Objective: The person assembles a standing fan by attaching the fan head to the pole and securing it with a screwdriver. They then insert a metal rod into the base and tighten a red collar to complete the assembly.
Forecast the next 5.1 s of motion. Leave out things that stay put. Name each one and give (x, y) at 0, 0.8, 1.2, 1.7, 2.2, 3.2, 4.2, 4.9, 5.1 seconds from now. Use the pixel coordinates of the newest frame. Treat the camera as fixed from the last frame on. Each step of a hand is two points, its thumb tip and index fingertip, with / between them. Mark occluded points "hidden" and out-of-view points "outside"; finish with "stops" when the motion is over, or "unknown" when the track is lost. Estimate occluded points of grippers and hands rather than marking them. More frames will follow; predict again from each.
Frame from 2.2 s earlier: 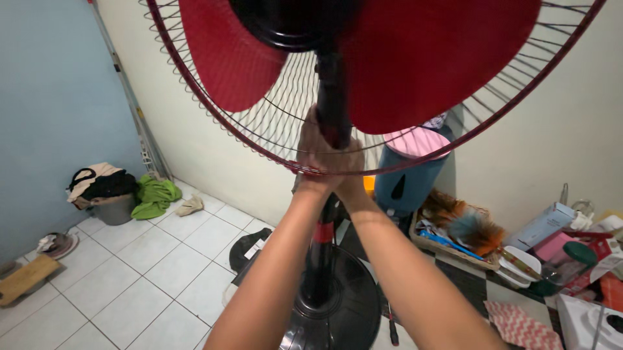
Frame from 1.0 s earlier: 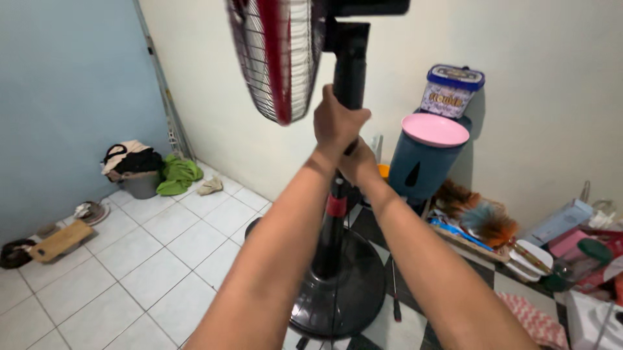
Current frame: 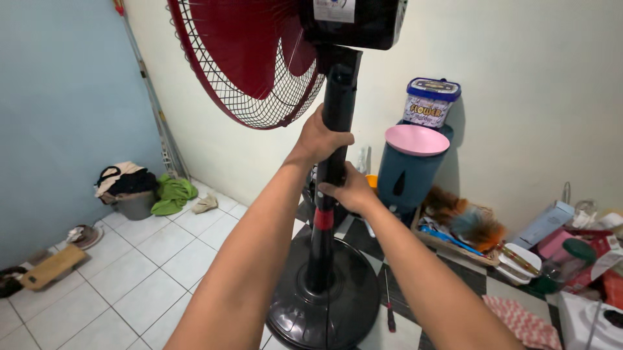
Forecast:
screwdriver with red and black handle: (389, 305) (389, 305) (389, 305) (389, 305) (389, 305) (408, 270) (406, 253) (382, 292) (376, 287)
left hand: (351, 140)/(341, 115) (356, 126)/(345, 103) (360, 127)/(351, 105) (357, 124)/(347, 103) (356, 124)/(342, 105) (354, 124)/(342, 102) (351, 124)/(340, 102) stops
right hand: (320, 188)/(334, 170) (337, 188)/(340, 173) (342, 220)/(340, 214) (325, 231)/(317, 229) (356, 289)/(355, 288) (399, 288)/(412, 278) (399, 225)/(409, 230) (386, 257)/(398, 255) (384, 258)/(394, 258)

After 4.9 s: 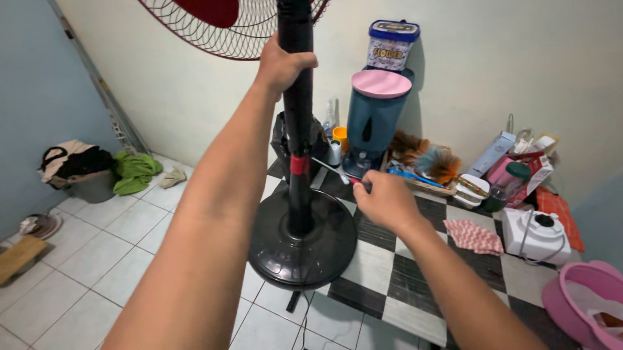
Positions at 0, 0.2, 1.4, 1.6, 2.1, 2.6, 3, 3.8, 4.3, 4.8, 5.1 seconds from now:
screwdriver with red and black handle: (349, 178) (341, 178) (370, 175) (370, 175) (362, 178) (354, 179) (358, 176) stops
right hand: (354, 186)/(364, 185) (353, 188)/(362, 189) (347, 187)/(353, 191) (346, 188)/(353, 191) (342, 190)/(348, 197) (341, 189)/(345, 200) (341, 193)/(351, 188) (340, 192)/(350, 195) (341, 192)/(348, 197) (339, 196)/(349, 197) (342, 190)/(349, 196)

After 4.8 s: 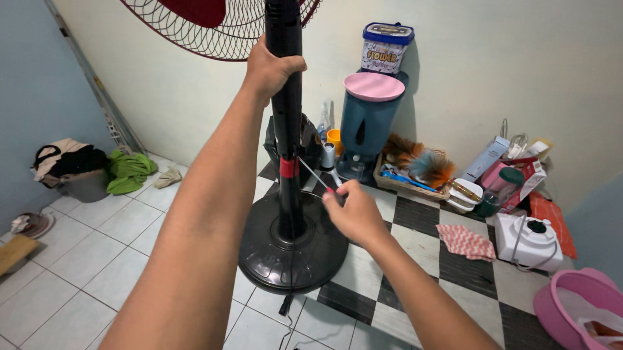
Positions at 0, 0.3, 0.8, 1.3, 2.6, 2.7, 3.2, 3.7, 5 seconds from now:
right hand: (331, 198)/(341, 198) (334, 191)/(341, 198) (333, 193)/(340, 207) (334, 195)/(337, 201) (335, 193)/(345, 195) (336, 191)/(343, 197) (333, 192)/(341, 200) (331, 194)/(342, 201) (330, 185)/(334, 195)

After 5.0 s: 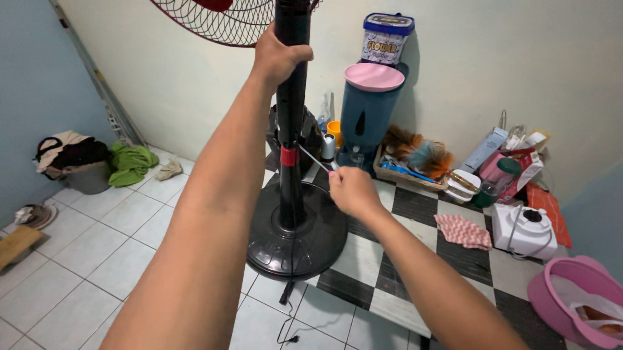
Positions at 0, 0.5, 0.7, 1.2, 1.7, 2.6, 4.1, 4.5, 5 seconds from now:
screwdriver with red and black handle: (328, 170) (328, 169) (330, 169) (325, 167) (328, 170) (323, 170) hidden (372, 251) hidden
left hand: (310, 56)/(298, 35) (312, 55)/(301, 43) (311, 54)/(302, 47) (308, 53)/(301, 48) (308, 53)/(300, 46) (308, 53)/(295, 32) (302, 52)/(291, 32) (305, 55)/(293, 35) (313, 53)/(299, 34)
right hand: (330, 173)/(334, 183) (330, 174)/(338, 180) (331, 169)/(334, 180) (328, 171)/(337, 178) (332, 170)/(334, 183) (325, 172)/(331, 182) (382, 273)/(386, 268) (369, 249)/(374, 243) (292, 163)/(290, 147)

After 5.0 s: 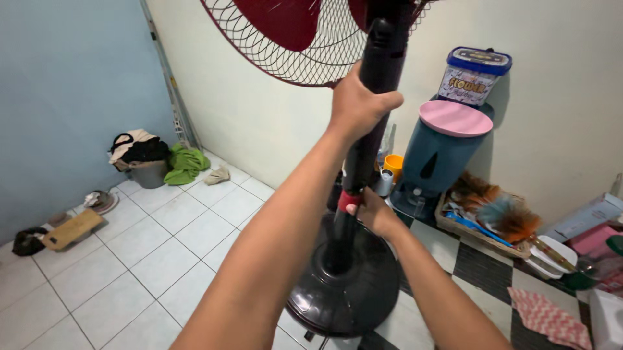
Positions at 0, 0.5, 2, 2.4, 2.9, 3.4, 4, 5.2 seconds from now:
left hand: (397, 98)/(383, 74) (397, 97)/(380, 73) (395, 101)/(380, 81) (396, 102)/(380, 80) (395, 103)/(380, 82) (397, 101)/(382, 80) (381, 94)/(351, 68) (387, 111)/(377, 94)
right hand: (347, 206)/(348, 187) (342, 207)/(354, 187) (338, 210)/(338, 203) (333, 207)/(347, 190) (328, 201)/(338, 198) (330, 203)/(334, 204) (333, 203)/(332, 198) (331, 206)/(339, 206)

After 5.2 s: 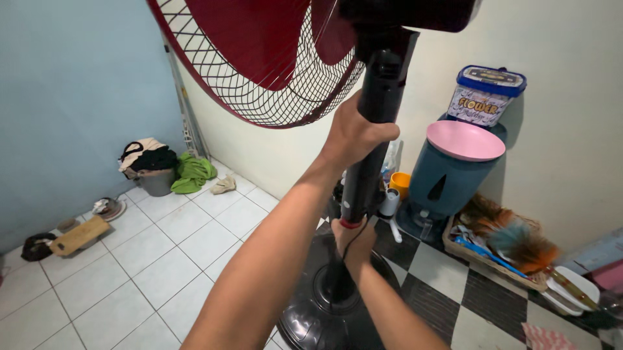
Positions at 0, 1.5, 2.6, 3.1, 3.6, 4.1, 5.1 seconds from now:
left hand: (393, 131)/(384, 113) (387, 128)/(375, 111) (394, 130)/(382, 112) (389, 127)/(377, 106) (385, 125)/(377, 109) (401, 118)/(393, 101) (391, 122)/(385, 105)
right hand: (334, 222)/(343, 221) (331, 225)/(335, 224) (332, 234)/(333, 221) (342, 251)/(348, 228) (343, 247)/(348, 223) (342, 247)/(346, 227) (339, 242)/(343, 224)

